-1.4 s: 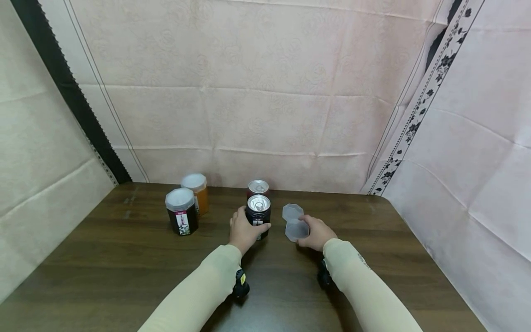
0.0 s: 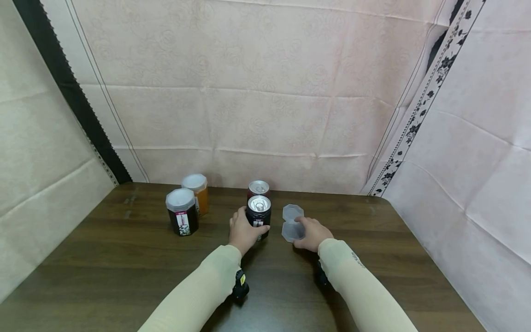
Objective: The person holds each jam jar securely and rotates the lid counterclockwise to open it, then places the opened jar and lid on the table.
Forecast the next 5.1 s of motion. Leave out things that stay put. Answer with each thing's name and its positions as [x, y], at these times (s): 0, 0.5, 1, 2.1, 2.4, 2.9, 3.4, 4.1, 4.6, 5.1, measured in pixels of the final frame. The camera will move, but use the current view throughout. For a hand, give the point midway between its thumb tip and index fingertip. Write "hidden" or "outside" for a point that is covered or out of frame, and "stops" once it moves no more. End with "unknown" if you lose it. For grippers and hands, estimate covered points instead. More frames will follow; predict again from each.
left hand: [255, 216] [254, 217] [249, 216] [240, 217] [231, 211] [215, 207] [202, 207] [182, 209] [174, 212] [173, 212]
right hand: [292, 231] [292, 230] [295, 230] [294, 218] [293, 215] [289, 212] [284, 213] [274, 214] [268, 214] [261, 218]

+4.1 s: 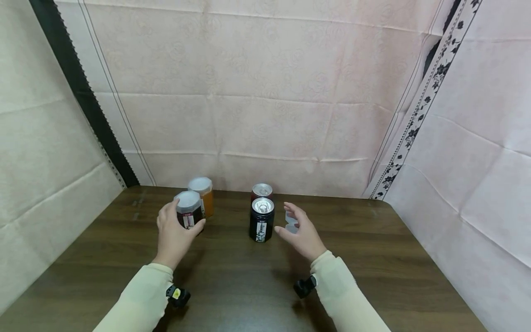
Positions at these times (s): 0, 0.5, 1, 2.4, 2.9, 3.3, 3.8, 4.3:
right hand: [278, 215] [272, 215] [265, 218] [240, 223] [235, 222] stops

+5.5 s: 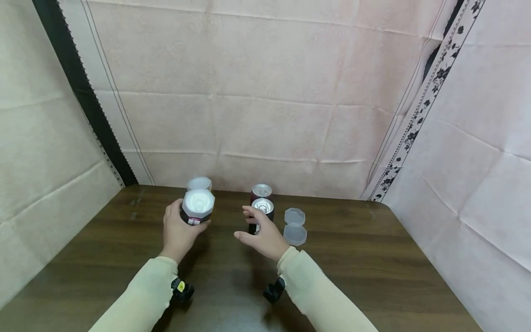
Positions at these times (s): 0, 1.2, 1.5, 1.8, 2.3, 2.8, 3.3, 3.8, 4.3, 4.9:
dark jam jar with pink and white label: [196, 212] [224, 224] [227, 226] [233, 229] [242, 232] [245, 234] [244, 234] [246, 237] stops
translucent octagonal plastic lid: [198, 202] [230, 217] [235, 219] [241, 224] [253, 227] [256, 229] [256, 229] [258, 230] [260, 233] [260, 234]
left hand: [195, 211] [221, 224] [226, 227] [231, 230] [241, 232] [244, 234] [244, 234] [245, 237] [246, 239] [247, 242]
right hand: [237, 219] [241, 213] [243, 213] [243, 216] [246, 217] [246, 224] [244, 226] [245, 230] [247, 234] [248, 237]

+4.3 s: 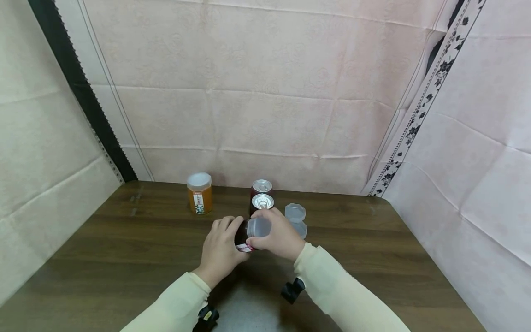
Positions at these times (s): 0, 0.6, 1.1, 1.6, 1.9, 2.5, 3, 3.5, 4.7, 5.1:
dark jam jar with pink and white label: [246, 235] [247, 237] [246, 241] [247, 244] [246, 247] [246, 253] [246, 256] [246, 260] [245, 272] [244, 272]
translucent octagonal plastic lid: [260, 229] [260, 230] [259, 235] [260, 237] [260, 240] [259, 246] [260, 248] [259, 253] [260, 262] [260, 263]
left hand: [246, 235] [246, 238] [246, 243] [247, 245] [247, 248] [247, 253] [248, 255] [248, 261] [247, 274] [246, 272]
right hand: [247, 230] [248, 233] [247, 239] [249, 242] [248, 245] [249, 251] [249, 254] [249, 260] [250, 271] [251, 271]

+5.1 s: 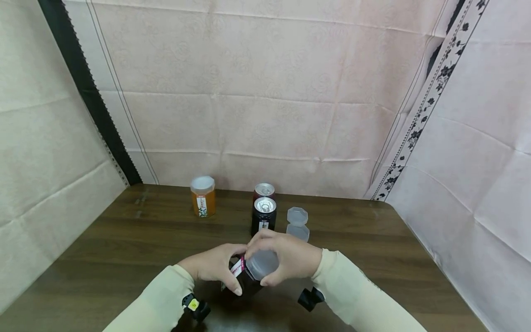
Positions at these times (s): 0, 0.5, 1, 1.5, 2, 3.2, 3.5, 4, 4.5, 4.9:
dark jam jar with pink and white label: [246, 274] [247, 277] [248, 277] [248, 265] [248, 257] [248, 247] [248, 248] [248, 253] [244, 241] [245, 237]
translucent octagonal plastic lid: [262, 264] [262, 267] [263, 265] [264, 257] [263, 249] [260, 241] [261, 240] [266, 242] [284, 221] [286, 219]
left hand: [248, 273] [249, 278] [249, 276] [250, 265] [251, 256] [249, 251] [249, 250] [245, 254] [243, 243] [243, 239]
right hand: [253, 272] [253, 276] [253, 274] [253, 261] [250, 252] [248, 244] [248, 244] [254, 242] [273, 223] [274, 221]

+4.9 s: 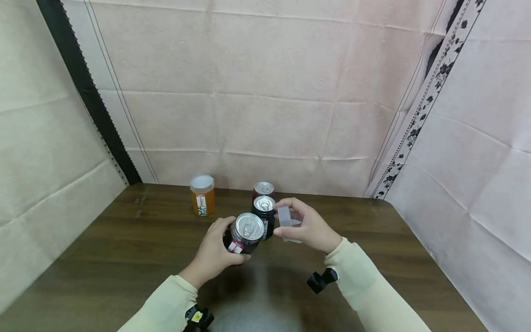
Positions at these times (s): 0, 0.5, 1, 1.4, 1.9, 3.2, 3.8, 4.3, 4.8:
translucent octagonal plastic lid: [285, 218] [288, 219] [293, 220] [295, 221] [295, 225] [294, 231] [294, 234] [293, 237] [293, 240]
left hand: [243, 237] [247, 234] [249, 234] stops
right hand: [273, 219] [277, 220] [283, 221] [284, 222] [285, 225] [287, 227] [287, 230] [288, 233] [290, 234]

